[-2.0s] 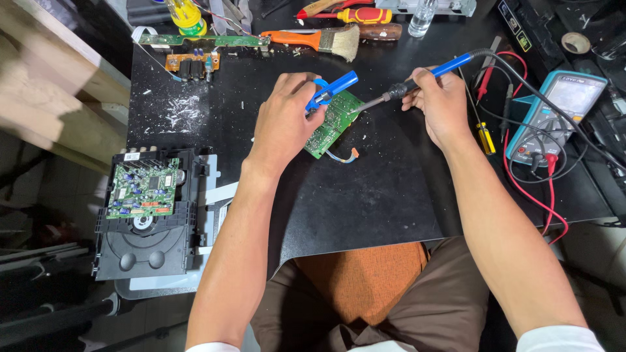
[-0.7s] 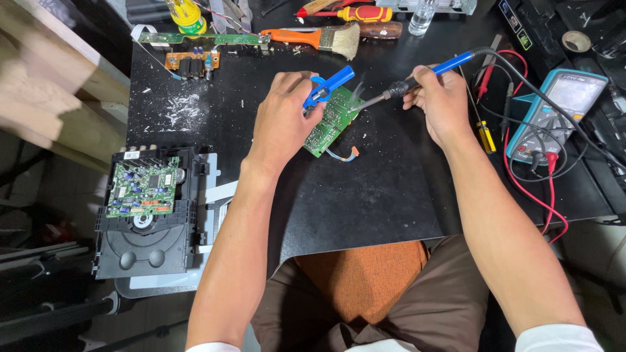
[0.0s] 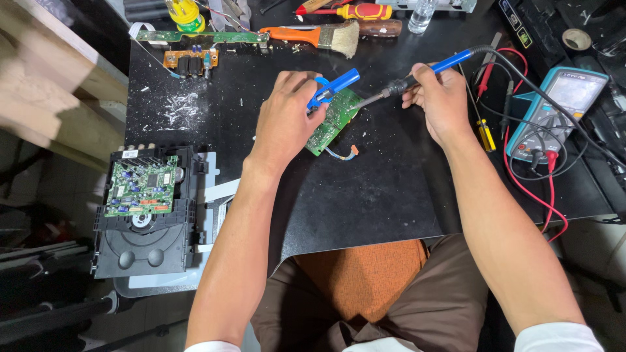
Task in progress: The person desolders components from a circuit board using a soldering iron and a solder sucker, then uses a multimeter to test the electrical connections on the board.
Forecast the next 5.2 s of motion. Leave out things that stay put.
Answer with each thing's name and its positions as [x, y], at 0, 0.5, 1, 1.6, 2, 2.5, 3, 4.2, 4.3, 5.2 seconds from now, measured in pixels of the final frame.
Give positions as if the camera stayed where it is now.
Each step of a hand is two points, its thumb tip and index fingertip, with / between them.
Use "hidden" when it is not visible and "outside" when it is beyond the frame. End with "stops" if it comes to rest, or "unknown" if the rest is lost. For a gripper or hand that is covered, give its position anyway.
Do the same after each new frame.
blue-handled soldering iron: [415, 80] [415, 80] [414, 78] [413, 79] [414, 80] [415, 67] [425, 67] [413, 75] stops
blue and silver solder sucker: [328, 90] [329, 91] [311, 83] [323, 88] [323, 88] [308, 81] [317, 84] [338, 83] [338, 83] [343, 83]
blue spool of solder wire: [320, 90] [322, 91] [309, 86] [318, 92] [317, 92] [301, 85] [311, 98] [329, 92] [330, 92] [335, 93]
left hand: [322, 105]/[318, 89] [324, 106]/[318, 91] [313, 100]/[305, 86] [322, 109]/[315, 86] [321, 108]/[314, 87] [311, 93]/[299, 84] [321, 114]/[306, 100] [334, 104]/[325, 85] [335, 104]/[327, 86] [339, 104]/[329, 87]
right hand: [418, 66]/[412, 71] [417, 64]/[411, 73] [418, 64]/[412, 71] [417, 65]/[412, 70] [421, 69]/[416, 70] [428, 59]/[434, 60] [442, 53]/[460, 34] [425, 63]/[447, 45] stops

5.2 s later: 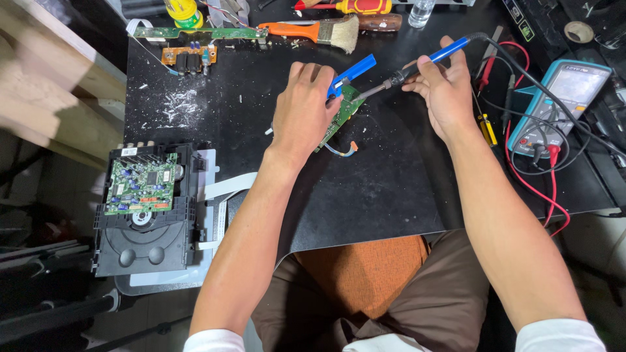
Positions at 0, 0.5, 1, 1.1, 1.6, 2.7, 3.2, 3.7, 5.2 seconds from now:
blue-handled soldering iron: [413, 69] [416, 68] [421, 67] [421, 65] [457, 25] [427, 25] [428, 20] stops
blue and silver solder sucker: [342, 78] [299, 62] [286, 70] [284, 68] [325, 98] [316, 114] [317, 119] stops
green and tan circuit board with short cable: [339, 113] [339, 113] [339, 113] [339, 113] [330, 106] [349, 9] [352, 10] [351, 18] [344, 17]
blue spool of solder wire: [335, 88] [289, 62] [281, 87] [280, 88] [273, 83] stops
left hand: [339, 99]/[329, 82] [306, 74]/[288, 61] [289, 100]/[277, 85] [292, 98]/[273, 78] [335, 136]/[316, 82] [350, 113]/[306, 69] [352, 119]/[307, 73] [349, 122]/[311, 78] [354, 104]/[312, 74]
right hand: [425, 59]/[445, 39] [427, 57]/[447, 38] [434, 55]/[450, 37] [435, 55]/[452, 38] [473, 19]/[462, 10] [397, 73]/[432, 32] [403, 83]/[435, 29] [405, 85]/[436, 26] [398, 72]/[432, 27]

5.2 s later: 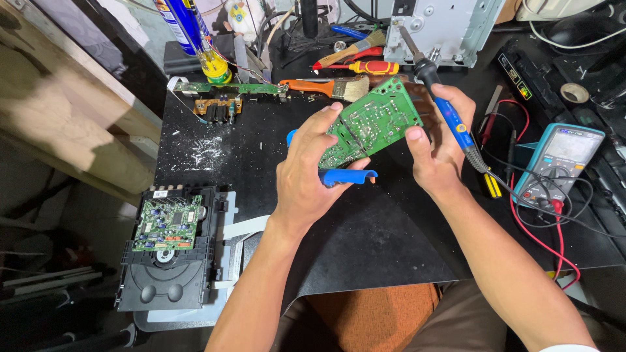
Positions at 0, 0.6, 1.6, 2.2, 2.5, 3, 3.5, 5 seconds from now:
blue-handled soldering iron: [436, 90] [437, 91] [441, 87] [442, 87] [442, 87] [443, 86] [443, 84] [447, 84]
blue and silver solder sucker: [336, 177] [336, 175] [336, 170] [325, 164] [331, 169] [327, 159] [339, 156] [340, 162]
green and tan circuit board with short cable: [369, 125] [370, 123] [371, 123] [373, 128] [372, 135] [382, 132] [374, 123] [372, 122]
left hand: [369, 160]/[333, 137] [372, 168]/[331, 136] [367, 164]/[333, 133] [337, 140]/[352, 139] [335, 140]/[380, 132] [361, 156]/[350, 132] [376, 163]/[338, 126] [370, 157]/[337, 130]
right hand: [410, 134]/[440, 95] [415, 132]/[441, 94] [415, 135]/[443, 92] [416, 132]/[446, 92] [406, 131]/[445, 93] [406, 123]/[443, 93] [411, 115]/[445, 91] [422, 106]/[448, 87]

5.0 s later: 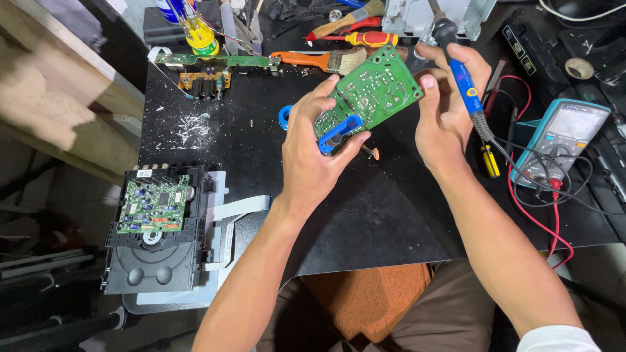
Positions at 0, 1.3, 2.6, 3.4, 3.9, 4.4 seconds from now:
blue-handled soldering iron: [453, 53] [471, 79] [468, 77] [450, 66] [447, 56] [449, 53]
blue and silver solder sucker: [335, 139] [283, 113] [305, 115] [335, 130] [332, 123] [329, 139]
green and tan circuit board with short cable: [370, 95] [316, 94] [342, 89] [367, 91] [371, 96] [377, 116]
left hand: [367, 134]/[331, 103] [334, 107]/[288, 85] [346, 126]/[302, 96] [359, 132]/[333, 100] [367, 136]/[331, 96] [350, 121]/[355, 110]
right hand: [424, 78]/[453, 57] [437, 71]/[446, 64] [429, 73]/[444, 63] [418, 85]/[448, 55] [419, 81]/[447, 54] [416, 90]/[449, 54]

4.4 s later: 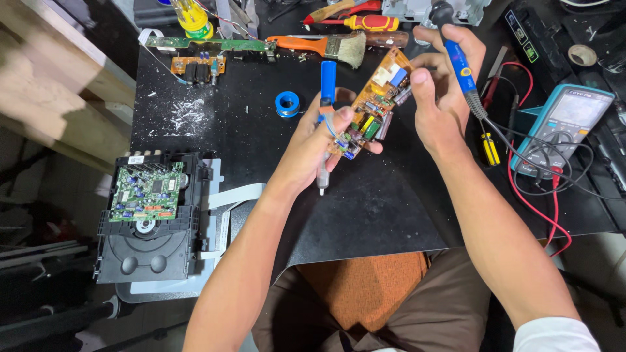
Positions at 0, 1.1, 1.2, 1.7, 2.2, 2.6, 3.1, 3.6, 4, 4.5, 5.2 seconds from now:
blue-handled soldering iron: [450, 37] [449, 37] [449, 38] [452, 39] [452, 37] [464, 46] [468, 41] [454, 44] [458, 45] [484, 43] [485, 51]
blue and silver solder sucker: [325, 125] [327, 125] [326, 125] [325, 106] [329, 121] [337, 111] [350, 130] [269, 82] [263, 93] [258, 124] [258, 124]
green and tan circuit board with short cable: [375, 103] [377, 101] [377, 101] [373, 82] [373, 79] [363, 90] [364, 136] [355, 137] stops
blue spool of solder wire: [287, 104] [287, 104] [287, 104] [287, 104] [287, 104] [287, 104] [287, 104] [287, 104] [287, 104] [296, 109] [337, 86]
left hand: [347, 106]/[353, 96] [351, 106]/[354, 98] [351, 109]/[353, 99] [369, 125]/[327, 74] [367, 124]/[331, 83] [359, 129]/[328, 77] [361, 165]/[343, 101] [278, 88]/[256, 76] [273, 102]/[250, 89] [298, 118]/[297, 90] [349, 95]/[340, 66]
right hand: [415, 75]/[450, 38] [407, 83]/[449, 40] [406, 82]/[448, 39] [407, 75]/[450, 40] [406, 75]/[452, 40] [444, 53]/[460, 33] [463, 48]/[472, 19] [457, 51]/[455, 28] [457, 50]/[456, 26] [483, 40]/[483, 29] [487, 47]/[479, 35]

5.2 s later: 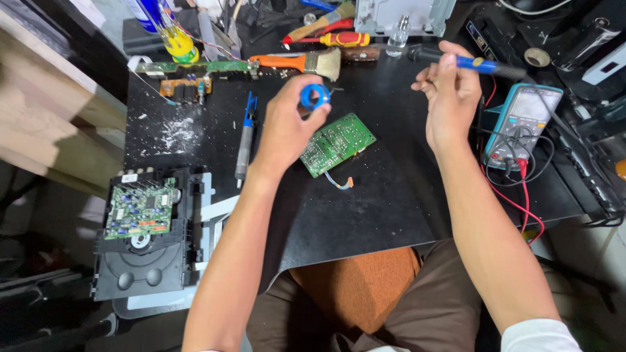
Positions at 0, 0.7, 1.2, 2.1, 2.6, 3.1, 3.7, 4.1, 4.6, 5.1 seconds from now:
blue-handled soldering iron: [448, 60] [391, 88] [396, 79] [438, 77] [428, 95] [425, 96] stops
blue spool of solder wire: [314, 97] [333, 101] [320, 114] [314, 121] [314, 125] stops
left hand: [328, 106]/[319, 80] [351, 115]/[338, 85] [333, 111]/[325, 100] [325, 119]/[327, 112] [325, 124]/[330, 119] stops
right hand: [449, 56]/[441, 46] [366, 103]/[381, 82] [369, 98]/[386, 78] [450, 64]/[436, 65] [435, 79]/[439, 80] [429, 83]/[434, 84] [427, 82]/[429, 86] stops

